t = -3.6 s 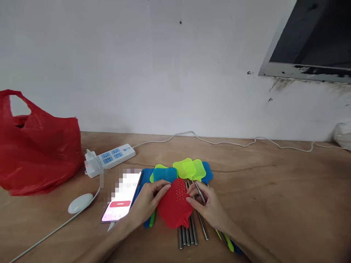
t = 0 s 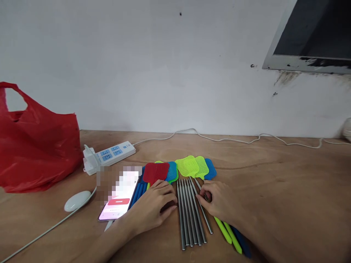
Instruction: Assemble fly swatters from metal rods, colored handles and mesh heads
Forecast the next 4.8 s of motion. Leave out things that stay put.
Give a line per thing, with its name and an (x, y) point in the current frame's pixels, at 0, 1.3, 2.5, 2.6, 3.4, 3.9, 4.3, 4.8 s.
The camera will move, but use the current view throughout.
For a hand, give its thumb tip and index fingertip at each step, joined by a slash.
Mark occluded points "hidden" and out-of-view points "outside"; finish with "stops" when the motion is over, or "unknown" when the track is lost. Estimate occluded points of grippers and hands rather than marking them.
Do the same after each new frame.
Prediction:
lime green mesh swatter head: (187, 166) (187, 166) (224, 160) (224, 160) (221, 168) (221, 165) (227, 168) (231, 159)
metal rod: (198, 184) (199, 186) (201, 185) (199, 186) (194, 195) (192, 193) (193, 197) (196, 193)
lime green handle: (223, 230) (221, 226) (181, 207) (186, 202) (171, 225) (165, 226) (178, 213) (160, 235)
left hand: (175, 206)/(176, 209) (176, 202)/(177, 206) (181, 196)/(172, 213) (183, 200)/(174, 212) (185, 209)/(169, 216) (185, 208)/(168, 215) (186, 211)/(172, 218) (185, 210)/(173, 222)
right hand: (199, 196)/(205, 202) (203, 191)/(207, 194) (206, 174)/(196, 182) (206, 174)/(195, 180) (203, 180)/(199, 182) (204, 179)/(200, 180) (203, 184)/(201, 185) (210, 175)/(210, 179)

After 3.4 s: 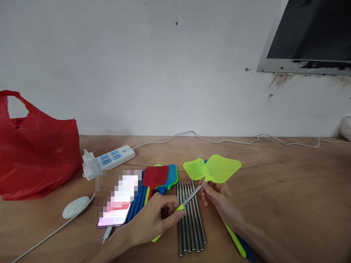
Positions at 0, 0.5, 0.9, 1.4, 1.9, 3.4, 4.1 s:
lime green mesh swatter head: (221, 169) (220, 166) (226, 169) (230, 160) (231, 163) (225, 169) (223, 172)
lime green handle: (169, 222) (167, 222) (181, 211) (162, 233) (159, 228) (169, 209) (171, 209)
left hand: (186, 212)/(170, 220) (185, 211)/(169, 219) (187, 214)/(172, 222) (186, 213)/(174, 226) (186, 209)/(169, 223) (182, 205)/(172, 220) (184, 206)/(171, 219)
right hand: (203, 181)/(200, 184) (203, 180)/(201, 182) (203, 185)/(201, 187) (210, 176)/(210, 180) (208, 178)/(207, 183) (208, 177)/(207, 181) (211, 175)/(211, 182)

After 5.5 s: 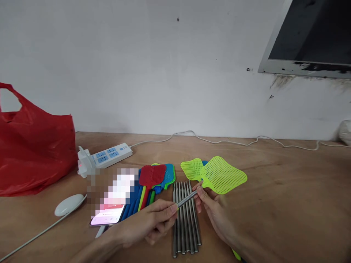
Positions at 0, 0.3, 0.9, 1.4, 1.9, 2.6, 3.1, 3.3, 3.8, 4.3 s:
lime green mesh swatter head: (223, 175) (230, 168) (224, 167) (199, 163) (171, 189) (170, 185) (171, 190) (173, 183) (167, 184) (179, 180)
metal rod: (188, 198) (191, 192) (196, 203) (220, 220) (226, 236) (224, 232) (225, 237) (227, 235) (226, 222) (226, 222)
lime green handle: hidden (162, 213) (153, 212) stops
left hand: (183, 205)/(170, 221) (178, 204)/(162, 220) (161, 188)/(160, 188) (162, 190)/(159, 186) (161, 181)/(166, 172) (155, 178)/(165, 178) (160, 182)/(164, 182) (162, 179)/(164, 175) (159, 174)/(156, 173) (164, 178)/(164, 176)
right hand: (197, 187)/(194, 190) (208, 178)/(208, 180) (207, 176)/(210, 185) (205, 176)/(204, 191) (194, 203)/(201, 220) (192, 200)/(201, 218) (193, 203)/(204, 222) (193, 198)/(202, 219) (200, 178)/(196, 191) (200, 178)/(191, 184)

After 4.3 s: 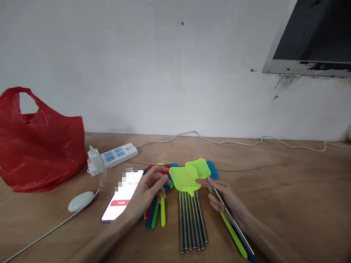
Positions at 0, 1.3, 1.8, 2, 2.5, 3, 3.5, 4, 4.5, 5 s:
lime green mesh swatter head: (185, 179) (163, 172) stops
metal rod: (233, 220) (214, 203) (207, 211) (205, 214) stops
lime green mesh swatter head: (200, 167) (200, 167) (200, 167) (200, 167) (198, 168) (196, 161) (203, 161) (217, 164) (222, 164) (223, 167)
metal rod: (211, 189) (211, 189) (211, 189) (211, 189) (212, 190) (217, 192) (214, 194) (199, 187) (194, 191) (195, 191)
lime green handle: (234, 236) (234, 236) (234, 236) (234, 236) (236, 237) (248, 232) (229, 237) (178, 213) (182, 205) (181, 206)
left hand: (170, 177)/(170, 175) (168, 194)/(176, 186) (164, 207)/(180, 191) (168, 205)/(180, 194) (171, 206)/(183, 200) (171, 199)/(179, 195) (172, 197)/(180, 195) (177, 193)/(175, 204) (183, 210)/(177, 212) (185, 210)/(178, 215)
right hand: (205, 177)/(196, 183) (208, 178)/(205, 172) (202, 189)/(200, 177) (207, 186)/(203, 182) (211, 193)/(207, 183) (208, 178)/(207, 178) (209, 176)/(210, 185) (208, 178)/(204, 179) (204, 180)/(201, 180) (204, 182)/(203, 183)

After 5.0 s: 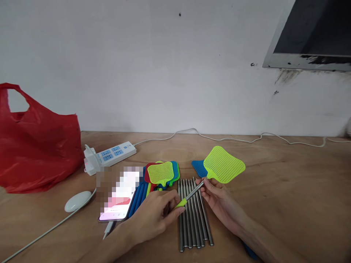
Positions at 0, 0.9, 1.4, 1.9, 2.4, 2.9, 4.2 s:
lime green handle: (180, 205) hidden hidden (156, 233) (152, 236) hidden hidden
left hand: (184, 208)/(177, 213) (186, 207)/(175, 218) (187, 207)/(176, 219) (190, 206)/(179, 221) (186, 209)/(171, 226) (179, 213)/(165, 230) (187, 207)/(178, 226)
right hand: (203, 180)/(203, 180) (202, 183)/(203, 184) (201, 184)/(199, 188) (205, 181)/(203, 184) (206, 183)/(206, 187) (219, 168)/(212, 174) (204, 178)/(198, 185)

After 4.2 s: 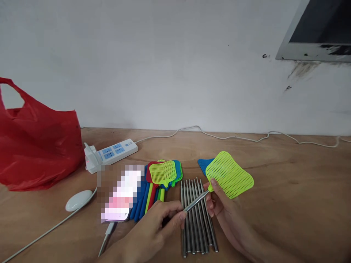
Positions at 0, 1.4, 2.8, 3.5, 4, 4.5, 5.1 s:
lime green mesh swatter head: (229, 175) (232, 170) (251, 164) (222, 160) (195, 168) (181, 190) (182, 191)
metal rod: (196, 201) (198, 193) (206, 189) (229, 219) (237, 230) (238, 239) (243, 232)
left hand: (191, 213)/(180, 232) (190, 204)/(179, 221) (188, 200)/(195, 210) (165, 186)/(167, 182) (170, 180)/(172, 164) (171, 183)/(168, 185) (165, 183)/(177, 173)
right hand: (210, 182)/(202, 187) (220, 173)/(212, 180) (229, 170)/(225, 175) (220, 173)/(222, 185) (207, 186)/(213, 204) (203, 209)/(213, 231) (205, 204)/(221, 221)

